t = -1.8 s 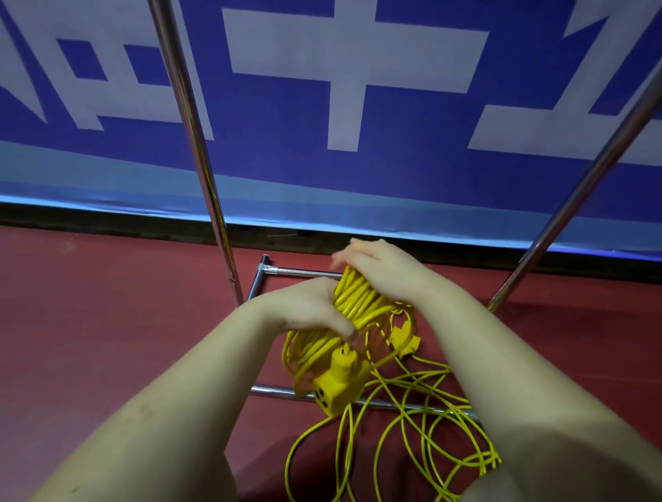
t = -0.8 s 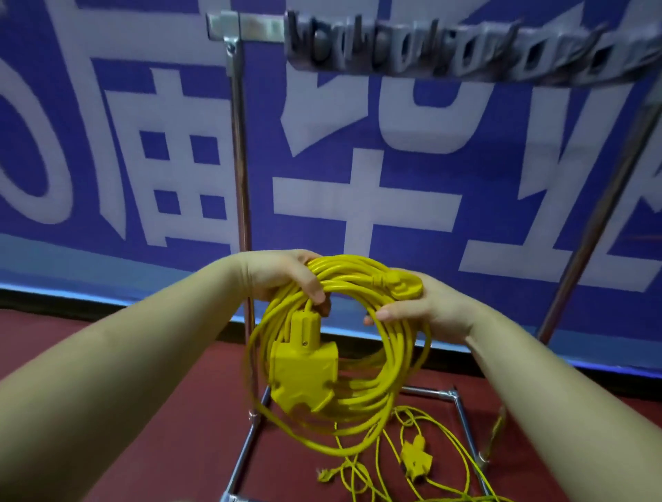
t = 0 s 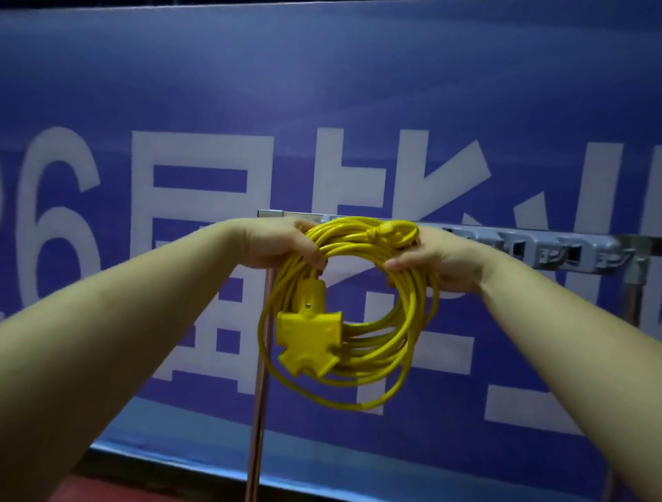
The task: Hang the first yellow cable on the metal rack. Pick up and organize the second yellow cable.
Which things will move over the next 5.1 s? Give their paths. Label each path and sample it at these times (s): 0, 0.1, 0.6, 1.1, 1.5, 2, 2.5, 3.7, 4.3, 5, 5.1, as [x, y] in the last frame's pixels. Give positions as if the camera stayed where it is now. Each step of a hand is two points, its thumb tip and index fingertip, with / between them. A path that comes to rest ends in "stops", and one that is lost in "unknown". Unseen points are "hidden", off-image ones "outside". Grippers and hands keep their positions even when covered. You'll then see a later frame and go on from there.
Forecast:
coiled yellow extension cable: [336, 321] [339, 297] [337, 262] [339, 266] [341, 273] [339, 277] [338, 279] [342, 289] hidden hidden hidden
left hand: [323, 268]/[332, 257] [324, 245]/[337, 233] [324, 222]/[332, 207] [334, 219]/[339, 203] [333, 227]/[339, 203] [330, 227]/[336, 197] [323, 216]/[328, 194] [399, 467]/[388, 411] outside outside outside
right hand: [382, 268]/[366, 251] [378, 245]/[367, 228] [369, 210]/[360, 186] [374, 220]/[370, 190] [378, 223]/[371, 204] [385, 225]/[373, 194] [384, 227]/[380, 210] [420, 463]/[417, 399] outside outside outside

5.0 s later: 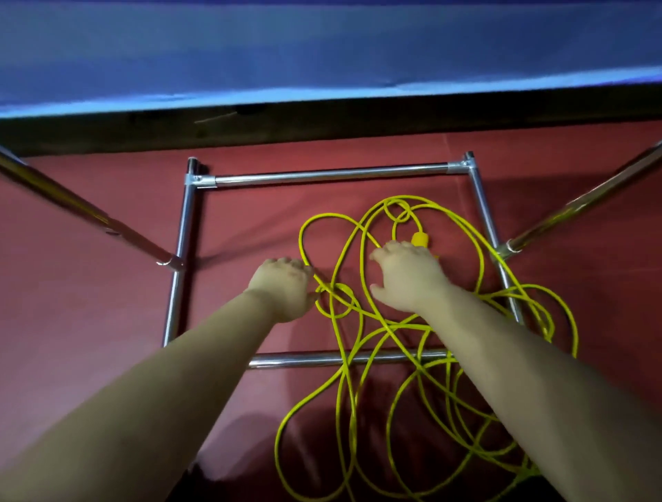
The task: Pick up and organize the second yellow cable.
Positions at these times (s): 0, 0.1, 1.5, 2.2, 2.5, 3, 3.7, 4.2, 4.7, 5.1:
loose yellow extension cable: [398, 342] [398, 342] outside hidden hidden hidden hidden hidden hidden outside
left hand: [322, 290]/[312, 268] [318, 294]/[307, 276] [215, 160]/[216, 104] unknown
right hand: [368, 280]/[372, 252] [350, 287]/[354, 260] [314, 205]/[326, 172] unknown

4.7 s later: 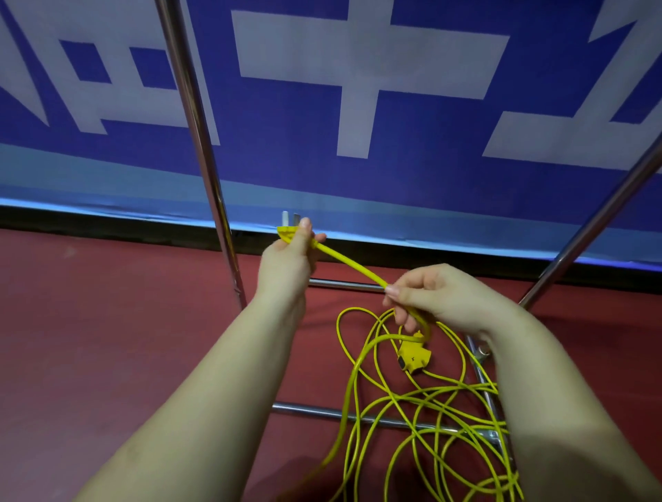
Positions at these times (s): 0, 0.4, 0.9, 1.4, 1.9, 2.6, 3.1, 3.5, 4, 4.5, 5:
loose yellow extension cable: [398, 402] [403, 398] [416, 403] [398, 405] [405, 403] [411, 405] [407, 401] stops
left hand: [307, 219]/[316, 236] [390, 272]/[401, 293] [403, 313]/[396, 324] [348, 248]/[357, 252] [388, 274]/[405, 295] [356, 260]/[367, 262] [395, 305]/[400, 297] [380, 286]/[389, 292] [362, 250]/[366, 244] [380, 285]/[381, 296] [363, 236]/[373, 243]
right hand: [382, 291]/[382, 307] [409, 249]/[402, 249] [451, 240]/[454, 239] [364, 325]/[360, 326] [411, 245]/[406, 249] [376, 336]/[368, 325] [391, 270]/[390, 274] [397, 261]/[388, 265] [387, 281]/[385, 287] [394, 263]/[386, 262] [375, 292]/[378, 300]

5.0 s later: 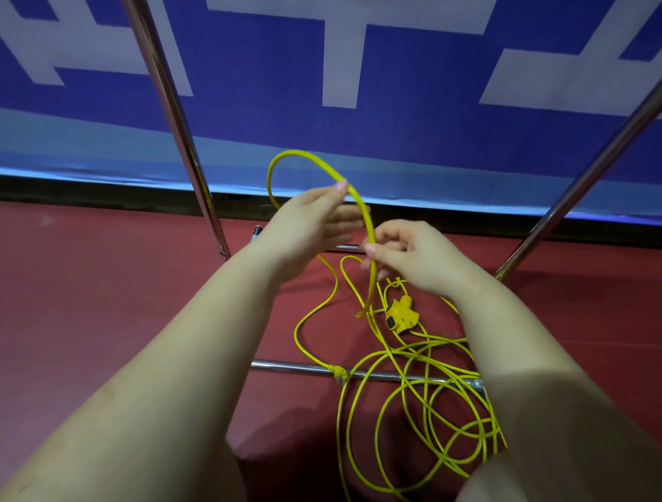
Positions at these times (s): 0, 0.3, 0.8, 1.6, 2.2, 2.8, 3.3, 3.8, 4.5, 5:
loose yellow extension cable: [393, 354] [390, 352] [389, 353] [400, 362] [405, 373] [401, 363] [405, 360] [392, 353] stops
left hand: [347, 185]/[359, 194] [402, 274]/[389, 283] [318, 175]/[332, 185] [366, 215]/[370, 218] [404, 292]/[399, 296] [354, 164]/[365, 174] [379, 211]/[389, 220] [407, 265]/[400, 275] [365, 193]/[375, 203] [360, 200]/[371, 209]
right hand: [361, 246]/[364, 254] [403, 188]/[395, 201] [366, 289]/[365, 293] [366, 258]/[361, 259] [399, 199]/[399, 201] [371, 249]/[365, 251] [389, 208]/[380, 202] [397, 200]/[394, 201] [379, 229]/[375, 224] [366, 281]/[365, 270]

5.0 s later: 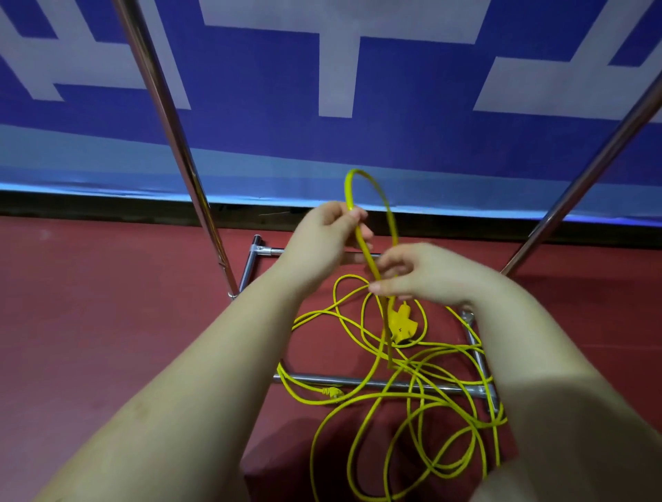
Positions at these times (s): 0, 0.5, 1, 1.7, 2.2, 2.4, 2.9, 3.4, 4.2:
loose yellow extension cable: [391, 364] [386, 366] [385, 367] [377, 365] [380, 366] [378, 364] [376, 361] stops
left hand: [357, 208]/[369, 217] [389, 257]/[401, 273] [333, 194]/[345, 193] [373, 235]/[374, 242] [387, 270]/[393, 255] [383, 280]/[395, 278] [330, 184]/[340, 187] [366, 232]/[374, 241] [357, 222]/[373, 235]
right hand: [366, 289]/[365, 278] [414, 193]/[415, 201] [360, 293]/[358, 289] [396, 207]/[391, 200] [393, 210]/[387, 217] [416, 193]/[409, 194] [362, 260]/[368, 257] [376, 229]/[376, 211] [375, 230]/[373, 217]

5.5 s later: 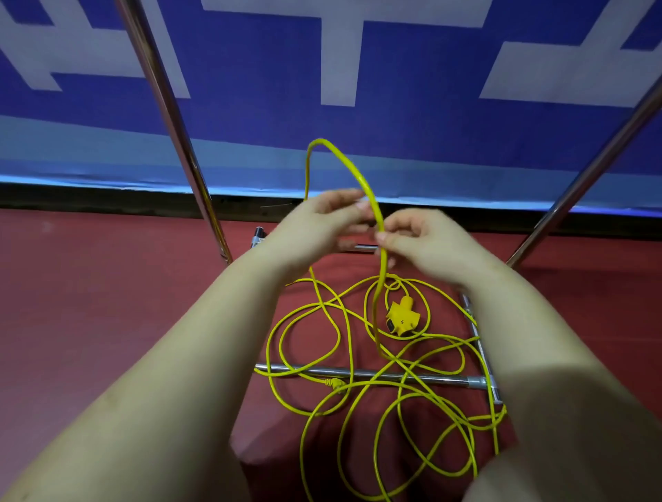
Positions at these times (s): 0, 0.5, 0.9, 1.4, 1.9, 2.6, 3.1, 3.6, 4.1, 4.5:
loose yellow extension cable: [385, 352] [389, 350] [390, 347] [379, 346] [373, 344] [380, 337] [377, 332] [388, 336] [384, 331] [381, 331]
left hand: [365, 201]/[371, 193] [371, 221]/[375, 230] [352, 183]/[363, 182] [370, 225]/[372, 230] [366, 204]/[370, 208] [349, 185]/[363, 191] [384, 257]/[383, 271] [348, 184]/[364, 185] [355, 198]/[361, 210] [324, 181]/[336, 190]
right hand: [371, 236]/[370, 243] [379, 238]/[375, 224] [365, 246]/[371, 251] [386, 211]/[389, 194] [376, 217]/[376, 221] [357, 271]/[366, 274] [430, 171]/[415, 174] [360, 250]/[365, 252] [382, 208]/[377, 202] [363, 251]/[349, 256]

